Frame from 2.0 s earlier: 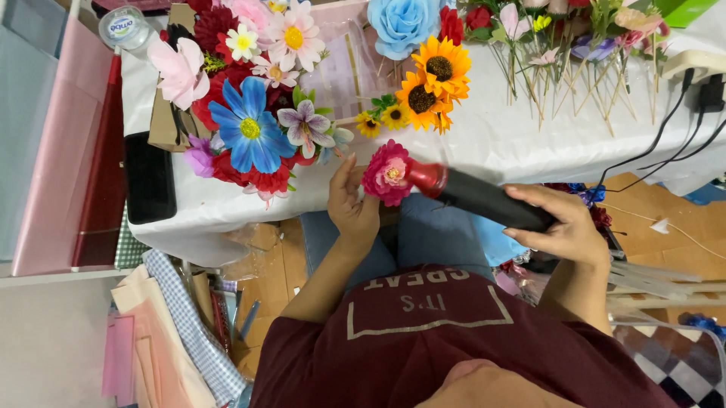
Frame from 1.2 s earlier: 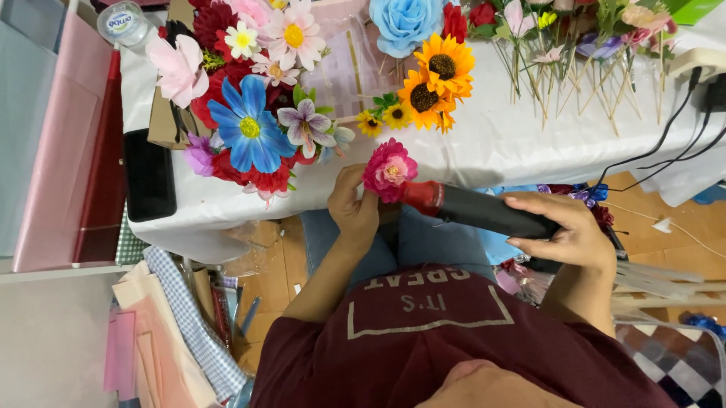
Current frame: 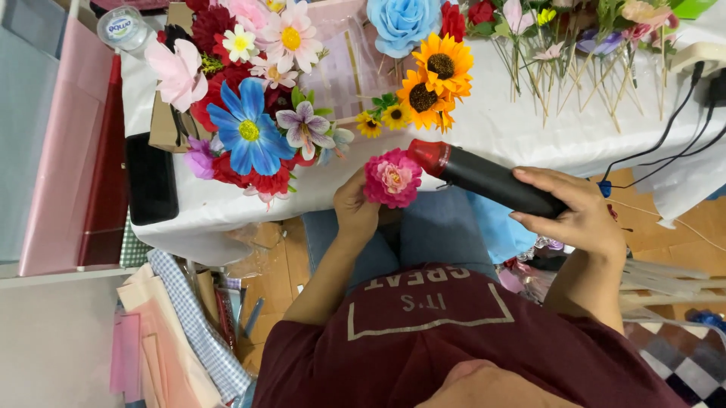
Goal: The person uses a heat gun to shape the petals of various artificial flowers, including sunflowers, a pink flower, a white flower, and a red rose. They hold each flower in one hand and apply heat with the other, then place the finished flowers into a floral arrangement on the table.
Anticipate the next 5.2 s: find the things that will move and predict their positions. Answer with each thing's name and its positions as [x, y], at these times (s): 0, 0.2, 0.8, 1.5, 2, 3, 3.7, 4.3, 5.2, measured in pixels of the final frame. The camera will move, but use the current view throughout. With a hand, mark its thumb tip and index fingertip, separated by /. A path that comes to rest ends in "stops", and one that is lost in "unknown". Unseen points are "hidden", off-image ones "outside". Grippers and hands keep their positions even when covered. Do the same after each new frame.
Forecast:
black heat gun with red nozzle: [485, 179] [481, 188] [488, 186] [487, 183] [471, 196] [473, 188] [492, 170] [485, 195] [465, 201]
magenta pink peony flower: [392, 179] [392, 181] [395, 178] [394, 175] [394, 167] [393, 178] [384, 169] [377, 164] [381, 161]
left hand: [386, 183]/[386, 170] [387, 185]/[386, 165] [383, 182]/[386, 172] [381, 179]/[388, 171] [380, 177]/[385, 168] [381, 181]/[385, 174] [382, 182]/[368, 165] stops
right hand: [514, 217]/[516, 177] [511, 221]/[511, 182] [519, 221]/[519, 181] [517, 217]/[515, 176] [510, 228]/[499, 191] [509, 220]/[501, 180] [520, 209]/[526, 167] [515, 226]/[511, 186] [494, 228]/[488, 191]

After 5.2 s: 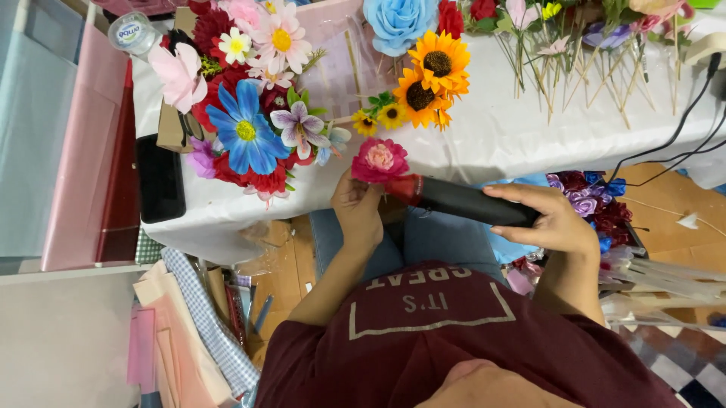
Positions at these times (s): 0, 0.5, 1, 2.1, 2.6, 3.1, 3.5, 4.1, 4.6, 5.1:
black heat gun with red nozzle: [463, 202] [480, 194] [466, 185] [547, 102] [487, 80] [484, 75] stops
magenta pink peony flower: [380, 162] [373, 157] [387, 168] [387, 180] [398, 184] [444, 194] [454, 190] [475, 49] [426, 64] [423, 58]
left hand: [379, 178]/[370, 165] [375, 174]/[369, 159] [378, 176]/[378, 166] [383, 187]/[372, 169] [388, 184]/[387, 175] [427, 197]/[423, 183] [431, 192]/[422, 164] [396, 143]/[388, 125] [387, 128]/[385, 119] [383, 124]/[384, 113]
right hand: [495, 229]/[487, 192] [510, 224]/[503, 187] [496, 218]/[491, 180] [550, 151]/[574, 108] [489, 109]/[503, 68] [459, 186]/[453, 158] [437, 197]/[434, 185] [431, 72]/[443, 60] [405, 71]/[406, 54] [405, 71]/[403, 47]

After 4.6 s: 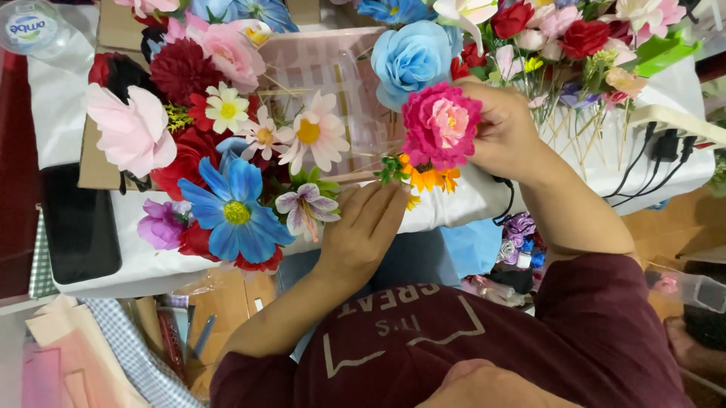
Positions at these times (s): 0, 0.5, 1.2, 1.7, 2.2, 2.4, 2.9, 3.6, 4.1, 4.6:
magenta pink peony flower: [441, 126] [439, 119] [396, 140] [399, 156] [393, 151] stops
white and purple lily with green leaves: hidden hidden hidden hidden hidden hidden hidden [509, 184] [403, 233] [374, 238]
left hand: [400, 196]/[404, 191] [398, 194]/[404, 188] [403, 197]/[410, 185] [405, 204]/[411, 194] [392, 281]/[392, 274] [382, 249]/[386, 241] [392, 206]/[387, 197] [454, 244]/[461, 214] [399, 238]/[406, 229] [358, 249]/[366, 236]
right hand: [428, 140]/[431, 122] [430, 142]/[428, 113] [389, 156]/[384, 106] [410, 169]/[395, 128] [631, 178]/[633, 179] [587, 181]/[594, 179] [509, 104]/[507, 89] [467, 216]/[475, 198] [485, 170]/[489, 166] [495, 168]/[523, 139]

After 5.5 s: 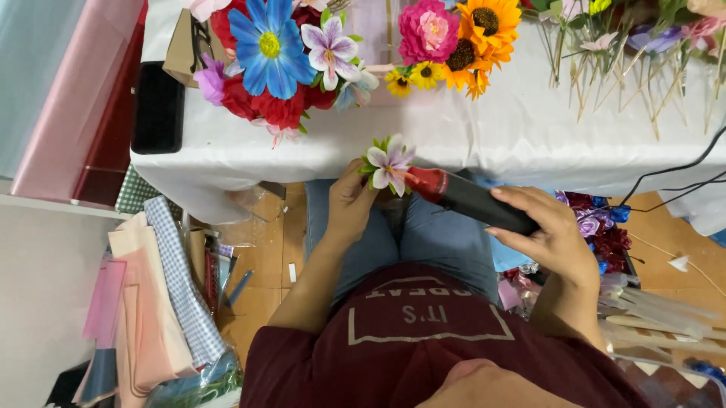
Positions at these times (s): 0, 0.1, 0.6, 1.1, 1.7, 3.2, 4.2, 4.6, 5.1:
black heat gun with red nozzle: [474, 201] [484, 205] [481, 202] [463, 203] [484, 135] [488, 142] [507, 146] [505, 156] [512, 137]
white and purple lily with green leaves: [390, 165] [390, 167] [396, 176] [392, 174] [393, 126] [386, 118] [383, 100] [393, 96] [390, 104]
left hand: [379, 175]/[386, 163] [380, 180]/[388, 172] [383, 191]/[386, 177] [376, 184]/[382, 171] [378, 140]/[382, 135] [378, 131]/[377, 118] [368, 111]/[365, 99] [372, 115]/[369, 99] [376, 121]/[370, 98]
right hand: [488, 228]/[492, 194] [498, 233]/[505, 197] [496, 233]/[508, 197] [482, 231]/[486, 197] [504, 166]/[516, 130] [508, 178]/[517, 138] [526, 184]/[544, 138] [528, 195]/[543, 150] [535, 178]/[554, 132]

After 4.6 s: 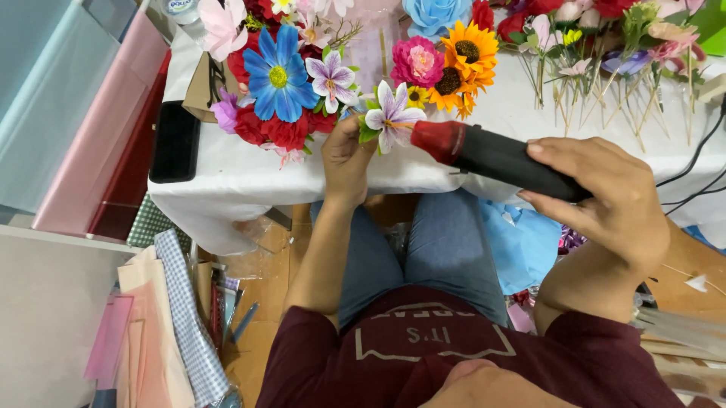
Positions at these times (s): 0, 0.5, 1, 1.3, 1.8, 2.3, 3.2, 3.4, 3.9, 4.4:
black heat gun with red nozzle: [497, 159] [501, 140] [482, 126] [488, 145] [451, 156] [441, 153] [461, 170] [494, 154] [471, 165] [470, 178]
white and purple lily with green leaves: [392, 117] [391, 124] [392, 117] [367, 89] [388, 88] [382, 93] [396, 112] [384, 113] [400, 121] [391, 131]
left hand: [374, 134]/[371, 121] [379, 139]/[372, 119] [379, 141]/[380, 136] [370, 128]/[365, 129] [380, 125]/[375, 112] [391, 138]/[383, 119] [398, 150]/[387, 128] [395, 149]/[382, 123] [415, 159]/[404, 136] [399, 153]/[383, 130]
right hand: [523, 196]/[531, 153] [526, 178]/[538, 134] [507, 158]/[514, 116] [507, 183]/[516, 136] [469, 192]/[476, 148] [458, 192]/[468, 150] [480, 202]/[484, 162] [503, 188]/[517, 143] [488, 198]/[494, 159] [485, 206]/[491, 168]

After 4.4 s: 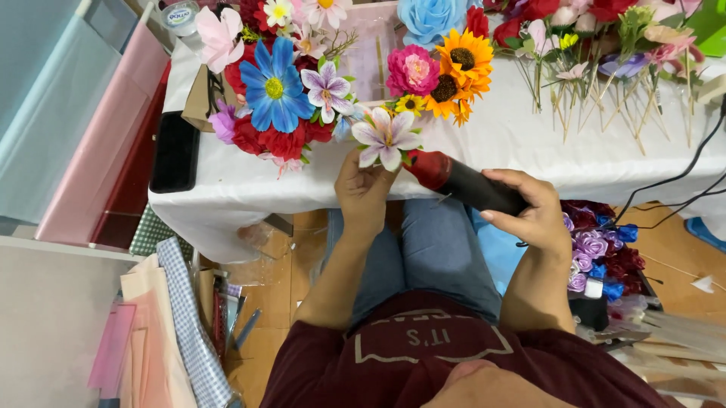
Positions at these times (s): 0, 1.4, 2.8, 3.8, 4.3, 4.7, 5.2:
black heat gun with red nozzle: [467, 185] [474, 184] [468, 188] [478, 188] stops
white and purple lily with green leaves: [387, 139] [391, 152] [390, 157] [406, 171] [407, 171] [414, 169] [413, 167]
left hand: [395, 161]/[379, 139] [398, 165]/[384, 142] [389, 170]/[385, 155] [393, 175]/[393, 161] [393, 174]/[394, 159] [400, 172]/[399, 156] [399, 174]/[400, 158]
right hand: [483, 212]/[488, 175] [487, 211]/[497, 173] [481, 216]/[492, 177] [492, 214]/[503, 178] stops

